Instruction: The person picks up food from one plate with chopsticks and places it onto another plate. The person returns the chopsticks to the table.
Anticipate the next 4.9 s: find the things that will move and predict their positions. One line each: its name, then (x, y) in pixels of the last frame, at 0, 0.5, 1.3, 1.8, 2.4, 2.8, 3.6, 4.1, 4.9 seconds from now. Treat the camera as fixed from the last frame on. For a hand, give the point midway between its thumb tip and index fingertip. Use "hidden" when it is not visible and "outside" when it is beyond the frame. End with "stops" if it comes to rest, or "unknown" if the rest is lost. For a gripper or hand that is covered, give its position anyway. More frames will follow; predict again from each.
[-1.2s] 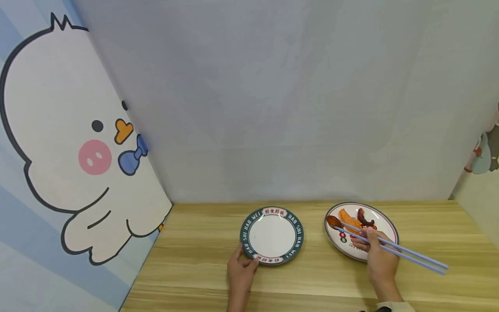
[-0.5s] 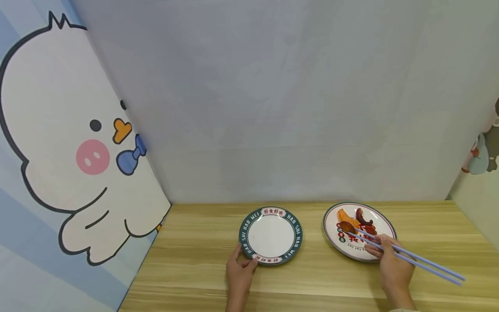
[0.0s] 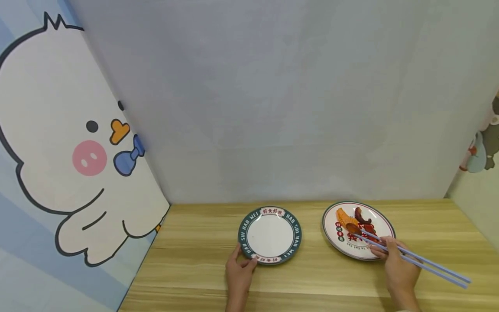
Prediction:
pair of light blue chopsticks: (416, 258) (412, 256) (402, 254) (411, 255) (421, 255) (404, 253) (364, 255) (349, 256) (340, 258)
brown toy chicken drumstick: (353, 229) (357, 231) (357, 238) stops
right hand: (375, 230) (374, 230) (364, 232) (373, 233) (377, 229) (365, 228) (328, 233) (318, 238) (313, 239)

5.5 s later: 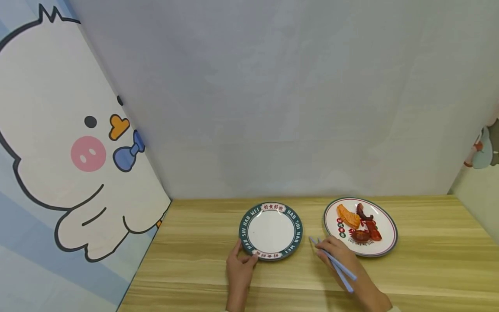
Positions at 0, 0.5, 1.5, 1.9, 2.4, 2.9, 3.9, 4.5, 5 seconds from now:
pair of light blue chopsticks: (334, 263) (330, 268) (322, 276) (320, 276) (318, 277) stops
right hand: (308, 242) (303, 247) (304, 258) (304, 260) (306, 265) (302, 267) (305, 268) (305, 268) (302, 276)

